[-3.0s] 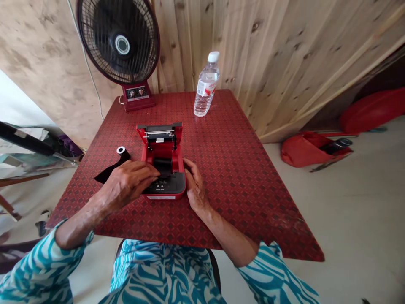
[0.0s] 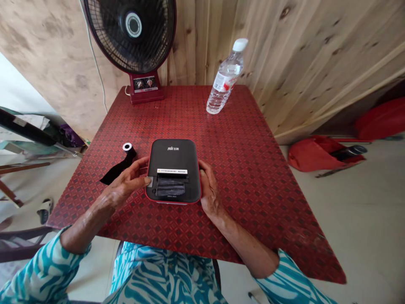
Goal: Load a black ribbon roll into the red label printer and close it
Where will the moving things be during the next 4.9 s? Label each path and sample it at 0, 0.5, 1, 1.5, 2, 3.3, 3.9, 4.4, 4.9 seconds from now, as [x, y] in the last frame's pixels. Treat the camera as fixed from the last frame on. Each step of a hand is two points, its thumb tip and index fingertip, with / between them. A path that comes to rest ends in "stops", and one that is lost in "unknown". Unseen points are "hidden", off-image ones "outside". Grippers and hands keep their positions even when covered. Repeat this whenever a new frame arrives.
black ribbon roll with white core: hidden [172, 168] [169, 165] [162, 161] [127, 188] [128, 200] stops
black ribbon roll with white core: [128, 150] [128, 150] [128, 150] [128, 150] [128, 150] [170, 165] [178, 171] [176, 168] [172, 168]
left hand: [151, 179]/[156, 158] [150, 179]/[153, 156] [171, 164]/[173, 164] [158, 167]/[165, 147] [129, 191]/[128, 181] [168, 168]/[173, 161] [173, 190]/[177, 172] [169, 199]/[176, 197] [164, 205]/[174, 200]
right hand: [202, 171]/[194, 161] [201, 171]/[193, 159] [199, 169]/[192, 159] [199, 170]/[191, 159] [198, 171]/[193, 161] [197, 170]/[191, 160] [198, 170]/[192, 159] [198, 171]/[192, 160] [209, 141]/[201, 130]

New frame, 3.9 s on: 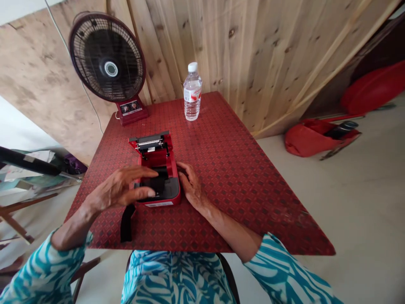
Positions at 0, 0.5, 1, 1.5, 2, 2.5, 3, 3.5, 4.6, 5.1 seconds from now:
black ribbon roll with white core: [158, 174] [157, 172] [156, 173] hidden hidden hidden hidden [158, 173] [153, 169] [111, 181]
left hand: [154, 190]/[159, 175] [153, 198]/[159, 196] [151, 206]/[159, 199] [155, 211]/[157, 200] [145, 200]/[143, 179] [137, 183]/[137, 169] [140, 184]/[146, 166] [141, 185]/[144, 164] [149, 173]/[157, 165] [115, 184]/[111, 177]
right hand: [180, 172]/[174, 164] [181, 172]/[175, 164] [184, 145]/[178, 138] [173, 167]/[169, 170] [176, 169]/[169, 159] [184, 166]/[180, 156] [180, 171]/[176, 163] stops

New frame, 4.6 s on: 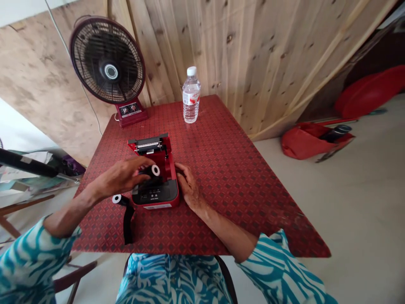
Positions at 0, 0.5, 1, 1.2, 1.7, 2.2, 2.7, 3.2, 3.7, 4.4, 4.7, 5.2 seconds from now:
black ribbon roll with white core: [120, 201] [120, 201] [113, 200] [115, 200] [109, 188] [157, 172] [156, 172] [148, 174] [136, 178] hidden hidden hidden
black ribbon roll with white core: [152, 171] [110, 183] stops
left hand: [148, 175]/[156, 167] [114, 186]/[110, 179] [120, 205]/[127, 189] [119, 201]/[126, 192] [128, 191]/[134, 177] [157, 176]/[160, 170] [159, 180]/[162, 175] [154, 191]/[159, 190] [152, 205]/[159, 200] [152, 209]/[153, 193] [148, 202]/[142, 178] [148, 204]/[143, 180]
right hand: [179, 174]/[173, 164] [178, 174]/[174, 165] [179, 174]/[175, 165] [179, 174]/[175, 165] [179, 174]/[174, 165] [179, 173]/[173, 165] [179, 174]/[174, 165] [179, 174]/[174, 165] [181, 159]/[178, 152] [174, 170]/[169, 168] [175, 169]/[168, 162] [175, 170]/[166, 163]

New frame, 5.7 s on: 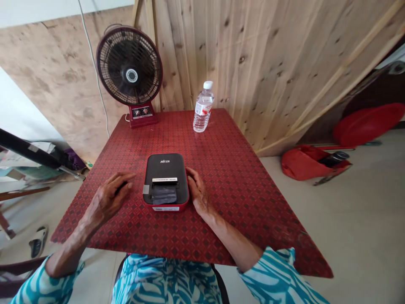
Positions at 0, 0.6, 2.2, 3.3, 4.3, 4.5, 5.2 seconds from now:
black ribbon roll with white core: hidden hidden hidden [111, 164] [108, 172] [107, 173] [104, 178]
left hand: [133, 185]/[137, 176] [149, 186]/[150, 175] unknown

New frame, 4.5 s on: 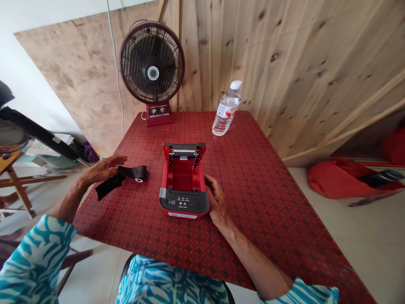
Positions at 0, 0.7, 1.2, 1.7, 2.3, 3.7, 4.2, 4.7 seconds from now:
red label printer with black lid: [184, 183] [184, 184] [184, 183] [183, 183] [183, 183] [196, 181] stops
black ribbon roll with white core: [122, 171] [120, 177] [125, 184] [125, 184] [125, 184] [125, 184] [125, 184] hidden
black ribbon roll with white core: [140, 175] [140, 175] [140, 175] [153, 171] hidden [243, 232] [209, 233] hidden
left hand: [123, 172]/[128, 163] [121, 182]/[128, 174] [151, 165]/[146, 160] [150, 172]/[154, 157] [156, 176]/[150, 165] [156, 258]/[167, 235] [177, 228]/[179, 199] [161, 195]/[166, 166]
right hand: [205, 184]/[201, 175] [205, 185]/[201, 175] [204, 185]/[201, 176] [204, 184]/[200, 175] [212, 179]/[206, 173] [194, 205]/[187, 196] [194, 215]/[179, 217] [225, 181]/[216, 176]

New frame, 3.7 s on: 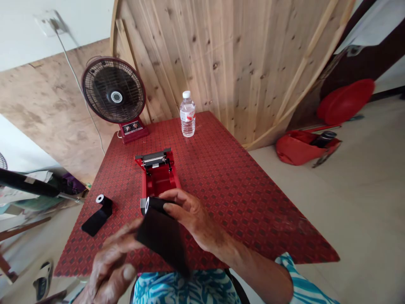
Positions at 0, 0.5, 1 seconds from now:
black ribbon roll with white core: [157, 207] [146, 217] [131, 198]
left hand: [133, 261]/[143, 237] [155, 230]/[154, 204] [135, 204]/[136, 178]
right hand: [163, 205]/[160, 199] [165, 213]/[156, 220] [193, 177]/[187, 175]

